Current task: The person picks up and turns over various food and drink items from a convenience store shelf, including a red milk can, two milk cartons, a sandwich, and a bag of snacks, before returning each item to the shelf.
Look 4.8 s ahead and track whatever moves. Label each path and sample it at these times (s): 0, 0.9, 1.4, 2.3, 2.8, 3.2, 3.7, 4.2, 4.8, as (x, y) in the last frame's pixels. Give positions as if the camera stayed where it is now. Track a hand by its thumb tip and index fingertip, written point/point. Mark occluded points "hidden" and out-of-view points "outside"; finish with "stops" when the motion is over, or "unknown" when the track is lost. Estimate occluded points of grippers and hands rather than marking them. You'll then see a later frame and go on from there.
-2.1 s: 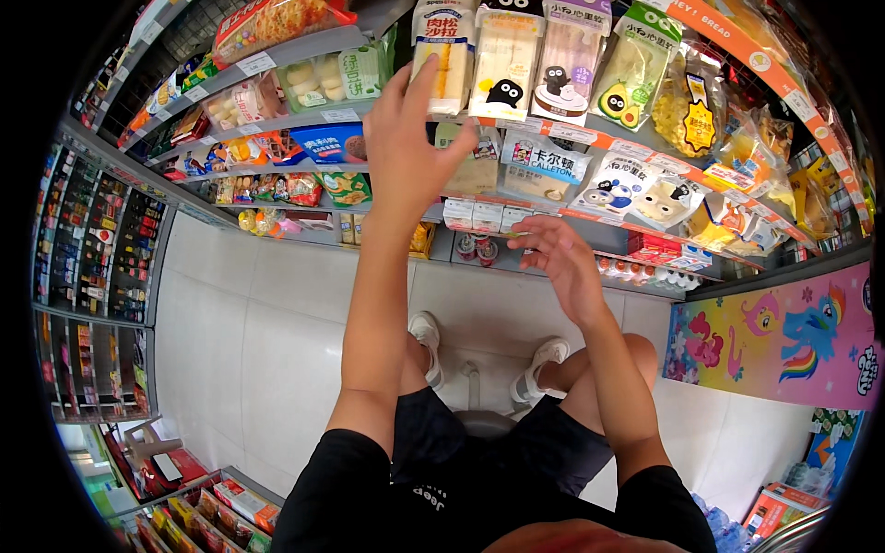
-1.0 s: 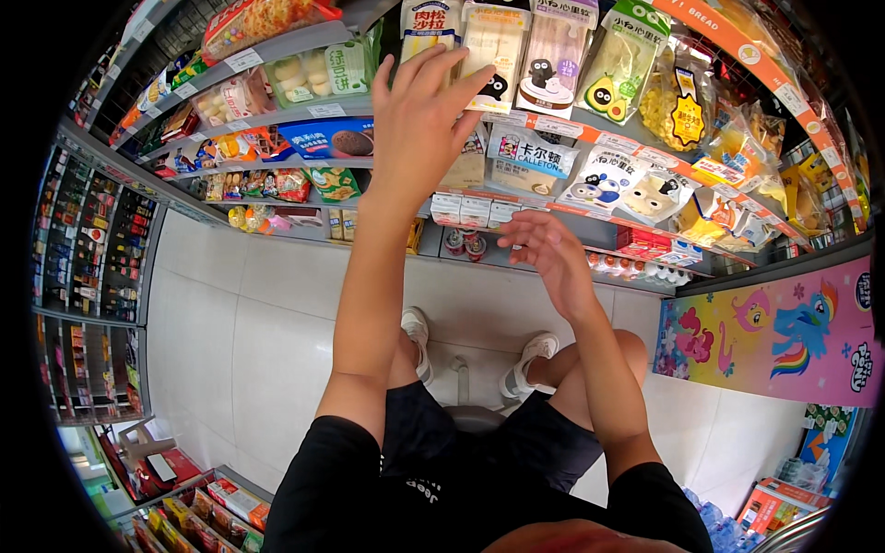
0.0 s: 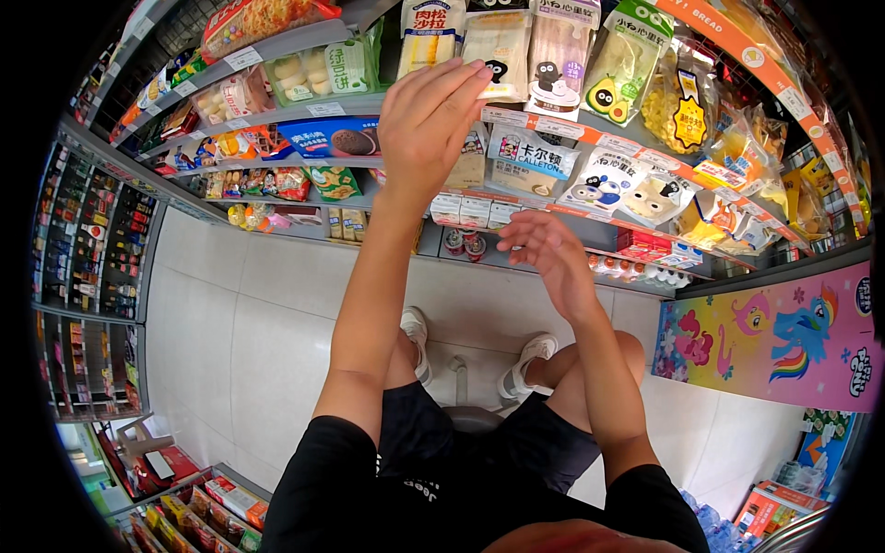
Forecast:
sandwich pack with black top: (498, 53) (595, 176) (558, 283) (505, 284) (503, 287) (541, 258) (534, 268) (532, 273) (539, 253)
left hand: (478, 97)/(489, 72) (537, 244)/(561, 239) (487, 252)/(510, 218) (492, 203)/(501, 202) (488, 207)/(496, 213) (492, 218)/(501, 220) (488, 210)/(494, 227) (479, 214)/(490, 227) (511, 248)/(521, 213)
right hand: (553, 226)/(516, 213) (652, 238)/(567, 182) (601, 281)/(517, 247) (531, 264)/(487, 248) (525, 266)/(485, 253) (589, 234)/(510, 226) (572, 246)/(495, 231) (569, 263)/(492, 235) (569, 258)/(517, 224)

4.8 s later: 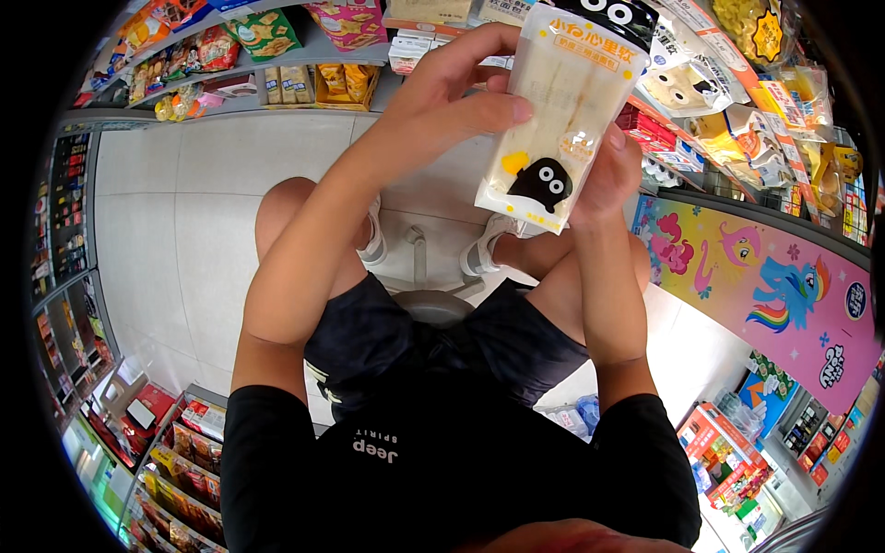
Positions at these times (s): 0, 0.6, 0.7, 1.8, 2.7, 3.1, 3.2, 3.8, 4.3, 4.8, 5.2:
sandwich pack with black top: (564, 111) (551, 105) (551, 105) (547, 69) (541, 52) (537, 59) (539, 59) (533, 73) (525, 100) (489, 32) (545, 28)
left hand: (525, 95)/(541, 50) (540, 110)/(546, 57) (542, 111)/(545, 57) (544, 92)/(527, 35) (521, 90)/(541, 49) (516, 98)/(536, 55) (518, 97)/(541, 55) (526, 60)/(542, 57) (508, 31)/(527, 40) (514, 61)/(480, 7) (533, 107)/outside
right hand: (615, 128)/(526, 66) (613, 108)/(529, 69) (615, 109)/(529, 68) (555, 80)/(570, 53) (504, 138)/(571, 97) (495, 140)/(555, 97) (492, 140)/(559, 90) (508, 133)/(571, 56) (555, 97)/(567, 50) (498, 117)/(551, 54) (597, 89)/(543, 51)

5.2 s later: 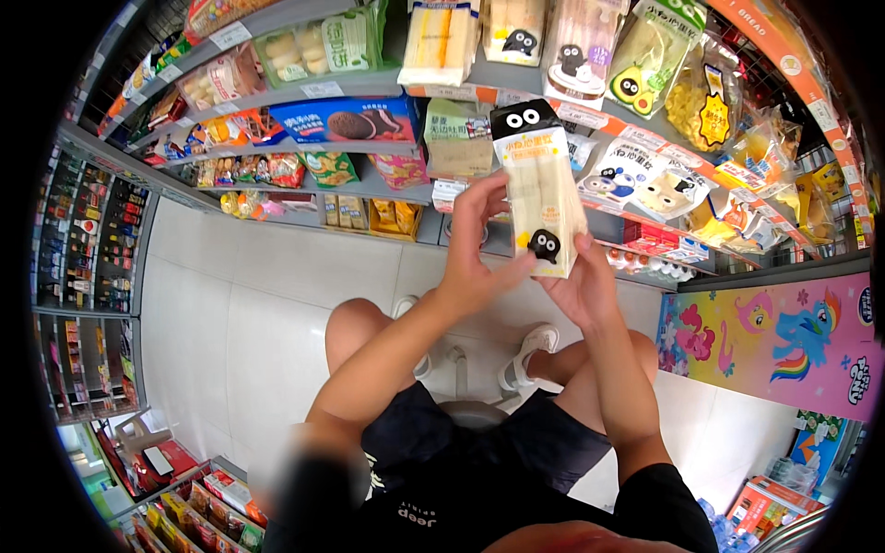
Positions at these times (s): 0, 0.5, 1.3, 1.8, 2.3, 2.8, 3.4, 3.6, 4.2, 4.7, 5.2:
sandwich pack with black top: (539, 189) (535, 185) (511, 48) (522, 25) (530, 13) stops
sandwich pack with purple top: (582, 48) (582, 48) (582, 48) (582, 48) (582, 48) (582, 48) (596, 16) (596, 17) (599, 30) (609, 61) (643, 91)
left hand: (536, 251)/(501, 168) (539, 256)/(531, 192) (490, 136)/(510, 90) (511, 83)/(530, 46) (536, 100)/(544, 54) (590, 103)/(604, 58) (593, 94)/(605, 44) (586, 80)/(607, 34) (600, 53)/(602, 42) (602, 61)/(605, 47) (599, 131)/(617, 111)
right hand: (582, 227)/(545, 198) (577, 233)/(540, 192) (595, 204)/(527, 192) (590, 207)/(529, 199) (593, 213)/(532, 202) (605, 219)/(544, 201) unknown

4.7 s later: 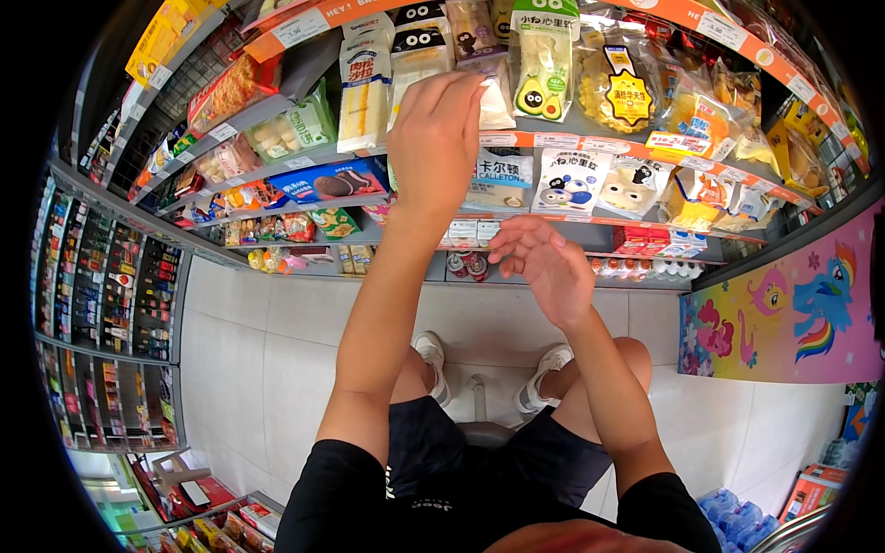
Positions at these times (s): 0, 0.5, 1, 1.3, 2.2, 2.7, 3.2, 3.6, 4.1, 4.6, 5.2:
sandwich pack with purple top: (487, 86) (476, 106) (522, 217) (509, 231) (488, 236) (483, 239) (479, 238) (474, 239) (474, 236) (480, 220) (467, 242)
left hand: (480, 89)/(478, 75) (457, 152)/(454, 133) (505, 300)/(515, 288) (499, 294)/(482, 243) (483, 252)/(477, 220) (478, 255)/(473, 223) (468, 252)/(467, 221) (466, 251)/(463, 221) (463, 249)/(462, 222) (483, 249)/(469, 216) (474, 250)/(481, 228)
right hand: (560, 229)/(504, 222) (573, 220)/(517, 195) (552, 226)/(518, 196) (533, 234)/(519, 216) (502, 244)/(498, 221) (491, 250)/(490, 228) (489, 247)/(488, 225) (482, 248)/(483, 225) (496, 245)/(486, 219) (509, 224)/(503, 215) (483, 241)/(491, 210)

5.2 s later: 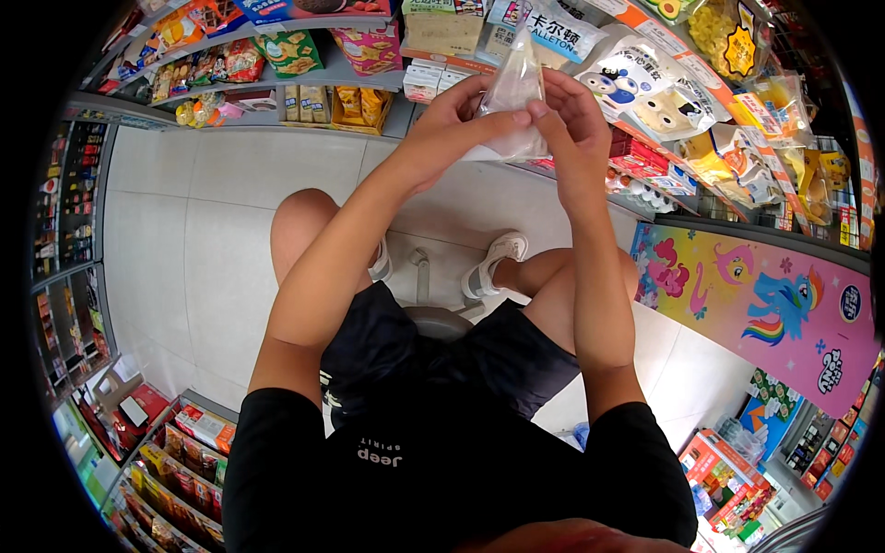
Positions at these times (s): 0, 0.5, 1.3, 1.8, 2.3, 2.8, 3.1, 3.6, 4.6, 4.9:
sandwich pack with purple top: (517, 97) (498, 86) (521, 99) (522, 106) (536, 100) (536, 109) (532, 108) (519, 98) (486, 70) (482, 58)
left hand: (521, 109)/(518, 86) (465, 73)/(510, 79) (484, 76)/(524, 94) (505, 124)/(520, 114) (520, 118)/(522, 104) (527, 118)/(531, 119) (521, 110)/(525, 114) (499, 85)/(519, 100) (467, 62)/(492, 71) (465, 67)/(479, 79)
right hand: (528, 102)/(543, 70) (549, 105)/(559, 68) (551, 99)/(529, 77) (536, 101)/(527, 86) (551, 92)/(543, 84) (537, 95)/(536, 85) (563, 88)/(545, 81) (523, 98)/(528, 70) (485, 141)/(534, 52) (478, 135)/(516, 67)

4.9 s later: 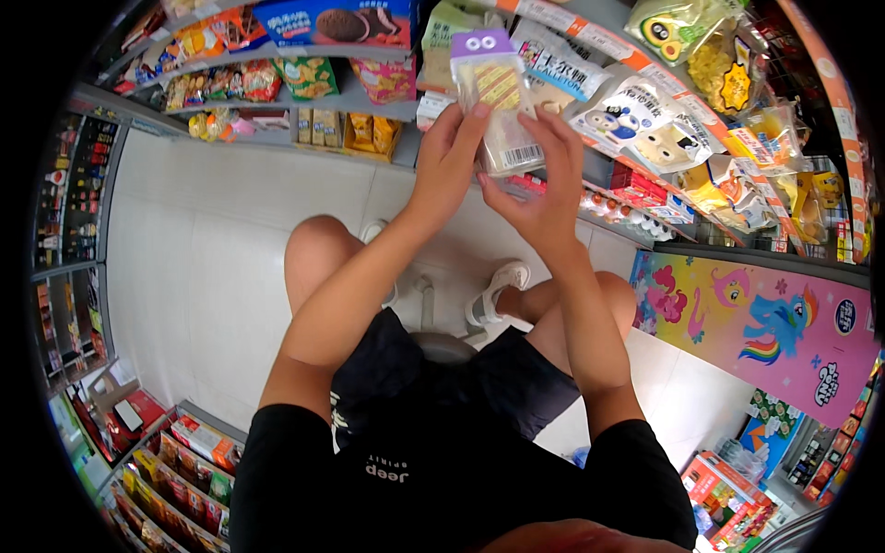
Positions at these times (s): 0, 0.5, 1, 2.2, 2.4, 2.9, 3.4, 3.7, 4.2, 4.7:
sandwich pack with purple top: (498, 102) (576, 118) (677, 66) outside outside outside outside outside stops
left hand: (480, 109)/(492, 119) (523, 206)/(526, 145) (545, 126)/(589, 74) (611, 29)/(646, 2) (626, 41)/outside (613, 68)/(653, 4) (603, 65)/(652, 9) (595, 76)/(648, 17) (698, 33)/outside outside
right hand: (490, 174)/(528, 112) (569, 185)/(560, 121) (628, 165)/(569, 108) (652, 160)/(598, 115) (653, 161)/(598, 117) (653, 159)/(599, 118) (650, 158)/(599, 119) (650, 158)/(599, 121) (645, 155)/(591, 118) (646, 164)/(597, 129)

